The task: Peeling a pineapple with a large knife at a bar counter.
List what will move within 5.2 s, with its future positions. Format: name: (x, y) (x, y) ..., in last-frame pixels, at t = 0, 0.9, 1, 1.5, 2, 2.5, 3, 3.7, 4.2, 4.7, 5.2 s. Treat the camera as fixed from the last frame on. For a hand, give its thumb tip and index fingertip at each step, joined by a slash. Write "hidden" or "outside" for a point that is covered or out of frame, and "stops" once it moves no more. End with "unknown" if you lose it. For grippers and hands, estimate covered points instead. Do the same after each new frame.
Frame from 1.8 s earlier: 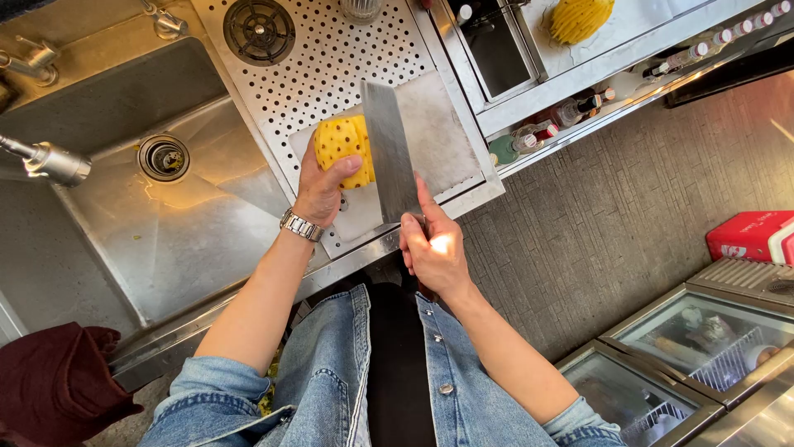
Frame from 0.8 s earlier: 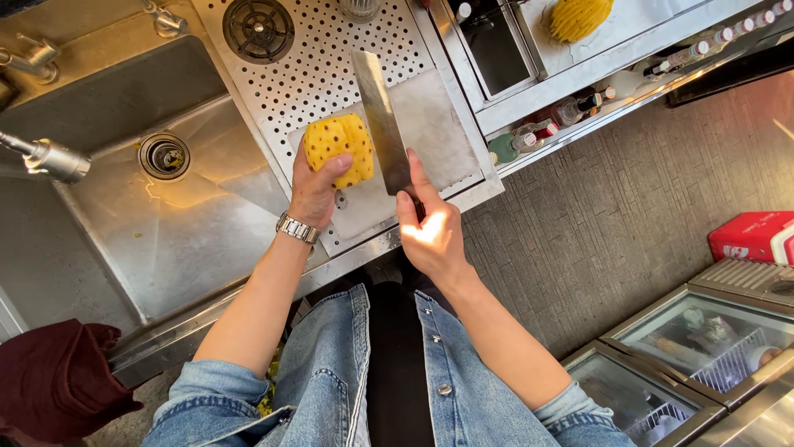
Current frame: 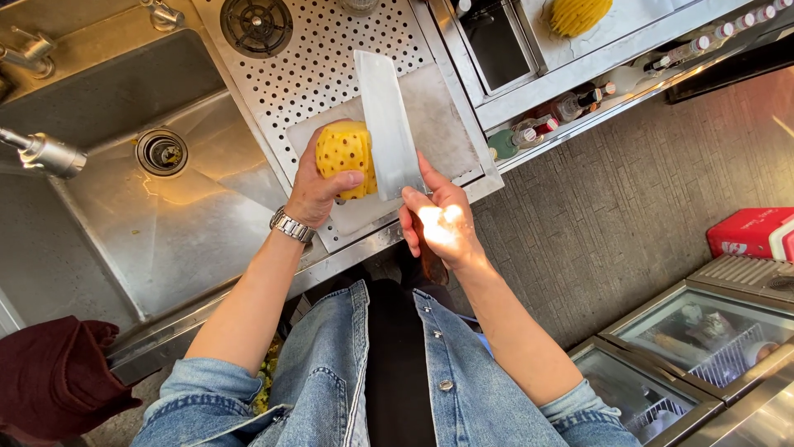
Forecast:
peeled pineapple chunk with dark eyes: (346, 158) (334, 138) (332, 133) (328, 130) (338, 134) (344, 140) (347, 144) (314, 104) (334, 115) (337, 116) (352, 136)
large cleaver knife with wooden handle: (390, 134) (382, 138) (378, 152) (373, 160) (375, 145) (376, 134) (378, 130) (387, 201) (385, 155) (389, 161) (392, 134)
left hand: (357, 176)/(349, 125) (334, 137)/(335, 120) (332, 130)/(330, 116) (333, 130)/(326, 114) (350, 137)/(334, 116) (359, 149)/(336, 119) (362, 153)/(343, 122) (300, 95)/(318, 83) (322, 111)/(344, 93) (327, 111)/(350, 93) (350, 137)/(365, 124)
right hand: (404, 193)/(409, 149) (403, 205)/(412, 163) (396, 215)/(405, 172) (391, 221)/(400, 178) (392, 211)/(402, 167) (394, 201)/(404, 152) (395, 196)/(404, 141) (407, 257)/(416, 211) (399, 224)/(414, 172) (401, 228)/(417, 179) (398, 204)/(419, 152)

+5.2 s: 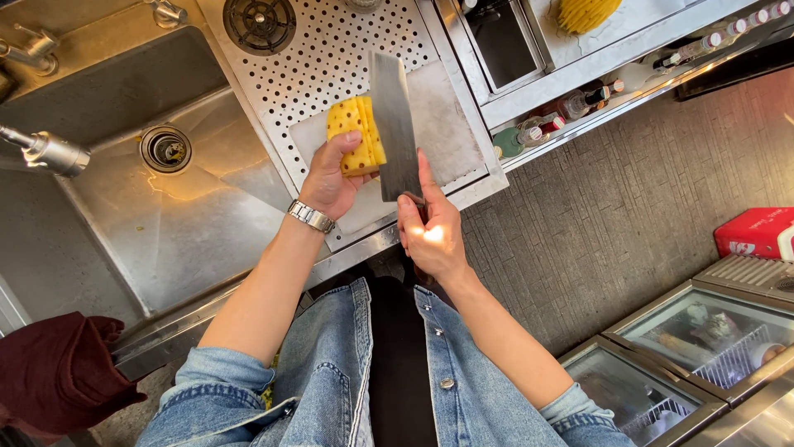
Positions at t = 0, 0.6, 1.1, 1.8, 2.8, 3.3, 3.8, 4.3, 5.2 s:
peeled pineapple chunk with dark eyes: (355, 135) (343, 132) (343, 138) (346, 142) (353, 156) (351, 156) (364, 168) (338, 147) (330, 139)
large cleaver knife with wooden handle: (395, 133) (395, 143) (392, 155) (394, 148) (403, 128) (398, 138) (412, 117) (380, 108) (378, 168)
left hand: (353, 136)/(368, 123) (345, 134)/(343, 114) (342, 146)/(348, 119) (348, 150)/(350, 120) (356, 171)/(351, 129) (361, 172)/(352, 128) (372, 184)/(364, 140) (352, 150)/(328, 126) (339, 149)/(336, 126)
right hand: (401, 203)/(422, 151) (409, 211)/(422, 158) (408, 221)/(419, 168) (407, 213)/(422, 162) (413, 195)/(429, 144) (407, 200)/(422, 151) (419, 177)/(435, 129) (397, 178)/(408, 130) (394, 230)/(403, 186)

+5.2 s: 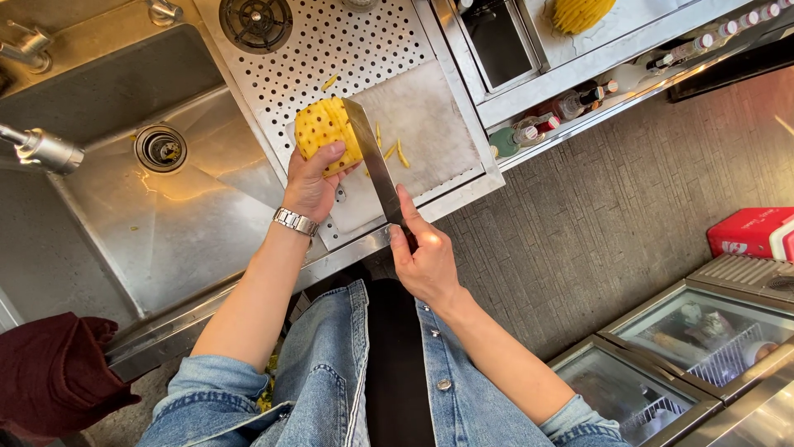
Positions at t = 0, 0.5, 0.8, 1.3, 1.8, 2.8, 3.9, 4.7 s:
peeled pineapple chunk with dark eyes: (328, 137) (298, 98) (314, 111) (328, 121) (330, 122) (344, 134) (332, 97) (337, 96)
large cleaver knife with wooden handle: (376, 166) (390, 201) (383, 157) (375, 152) (376, 153) (379, 125) (387, 148) (398, 139)
left hand: (337, 147)/(334, 124) (310, 111)/(295, 86) (317, 123)/(319, 94) (338, 133)/(334, 107) (341, 136)/(337, 109) (366, 155)/(344, 110) (348, 115)/(339, 83) (328, 105)/(349, 79)
right hand: (392, 228)/(401, 184) (420, 253)/(416, 210) (403, 223)/(415, 179) (395, 217)/(405, 173) (394, 216)/(404, 172) (396, 198)/(407, 146) (402, 219)/(416, 170) (409, 225)/(431, 170)

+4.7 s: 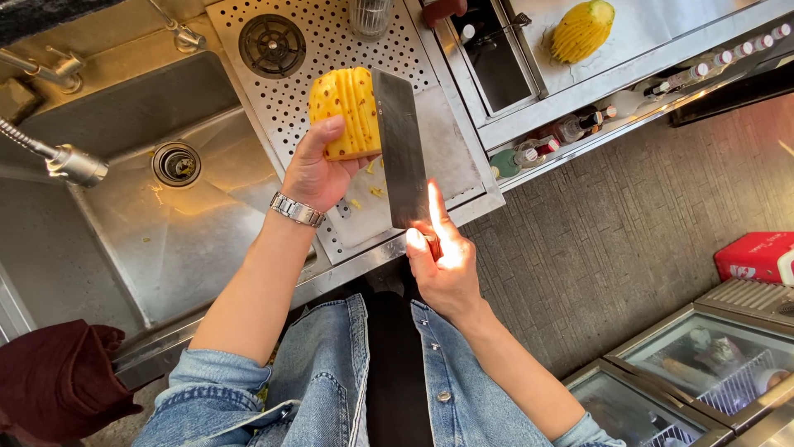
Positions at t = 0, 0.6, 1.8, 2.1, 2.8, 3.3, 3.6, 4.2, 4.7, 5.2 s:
peeled pineapple chunk with dark eyes: (345, 114) (364, 130) (364, 144) (363, 145) (374, 167) (371, 167) (366, 166) (366, 170) (368, 172) (364, 165)
large cleaver knife with wooden handle: (402, 155) (408, 141) (413, 139) (414, 146) (419, 120) (414, 136) (416, 139) (413, 144) (433, 134) (415, 162)
left hand: (336, 122)/(356, 98) (360, 138)/(377, 119) (360, 154)/(371, 128) (362, 155)/(368, 129) (378, 178)/(377, 147) (375, 178)/(377, 151) (366, 181)/(367, 143) (374, 188)/(372, 145) (371, 189)/(369, 148) (367, 182)/(365, 141)
right hand: (412, 238)/(434, 185) (413, 218)/(440, 165) (420, 215)/(442, 156) (419, 221)/(441, 165) (418, 188)/(446, 138) (416, 201)/(440, 151) (421, 208)/(443, 156) (416, 211)/(440, 159) (436, 199)/(455, 150) (423, 227)/(437, 172)

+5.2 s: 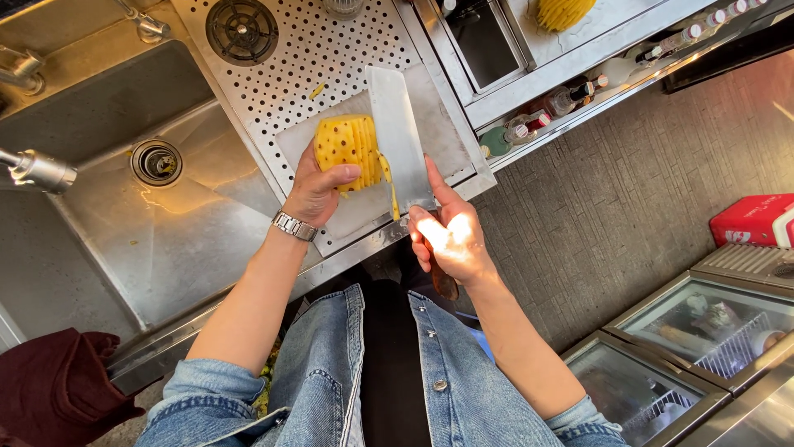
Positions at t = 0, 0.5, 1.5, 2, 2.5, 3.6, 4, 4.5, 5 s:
peeled pineapple chunk with dark eyes: (349, 153) (359, 165) (338, 158) (335, 135) (335, 131) (340, 142) (347, 146) (346, 148) (331, 119)
large cleaver knife with wooden handle: (401, 147) (401, 129) (387, 115) (377, 153) (379, 156) (376, 144) (378, 131) (378, 133) (381, 167)
left hand: (353, 171)/(349, 127) (369, 186)/(364, 137) (340, 161)/(337, 142) (339, 142)/(345, 121) (342, 138)/(338, 116) (356, 156)/(341, 122) (363, 160)/(347, 126) (363, 160)/(348, 124) (340, 123)/(337, 102)
right hand: (412, 214)/(424, 156) (412, 191)/(430, 139) (401, 184)/(412, 137) (401, 222)/(407, 182) (399, 223)/(406, 184) (398, 210)/(405, 166) (399, 205)/(408, 155) (398, 201)/(405, 152) (400, 235)/(409, 189)

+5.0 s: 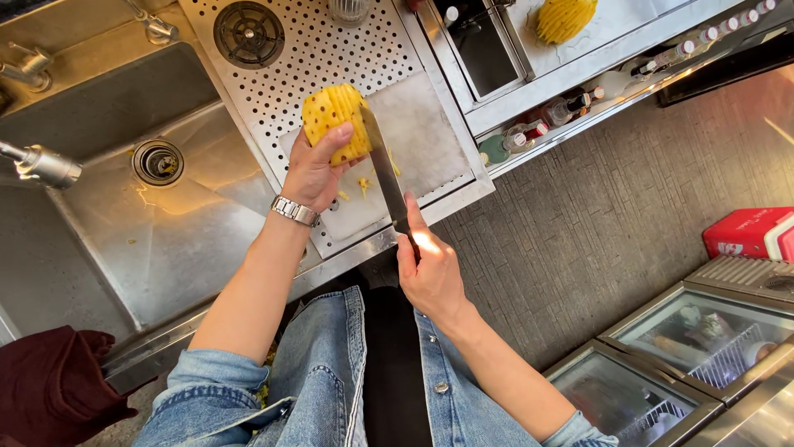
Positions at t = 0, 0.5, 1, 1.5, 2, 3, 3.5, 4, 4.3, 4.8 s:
peeled pineapple chunk with dark eyes: (336, 124) (339, 120) (340, 124) (342, 128) (351, 143) (353, 147) (344, 138) (345, 138) (346, 139) (357, 159)
large cleaver knife with wooden handle: (385, 171) (394, 157) (390, 162) (392, 142) (393, 122) (418, 132) (395, 160) (396, 164) (398, 168) (401, 133)
left hand: (345, 128)/(342, 108) (321, 126)/(347, 104) (329, 130)/(351, 112) (336, 135)/(357, 117) (349, 149)/(362, 133) (348, 152)/(361, 135) (342, 144)/(353, 125) (345, 144)/(353, 127) (347, 147)/(353, 128) (360, 166)/(368, 147)
right hand: (402, 239)/(411, 193) (406, 237)/(427, 183) (402, 238)/(420, 184) (402, 222)/(420, 165) (400, 198)/(419, 144) (421, 201)/(439, 151) (406, 226)/(420, 176) (408, 229)/(419, 178) (409, 231)/(420, 180) (407, 193)/(420, 148)

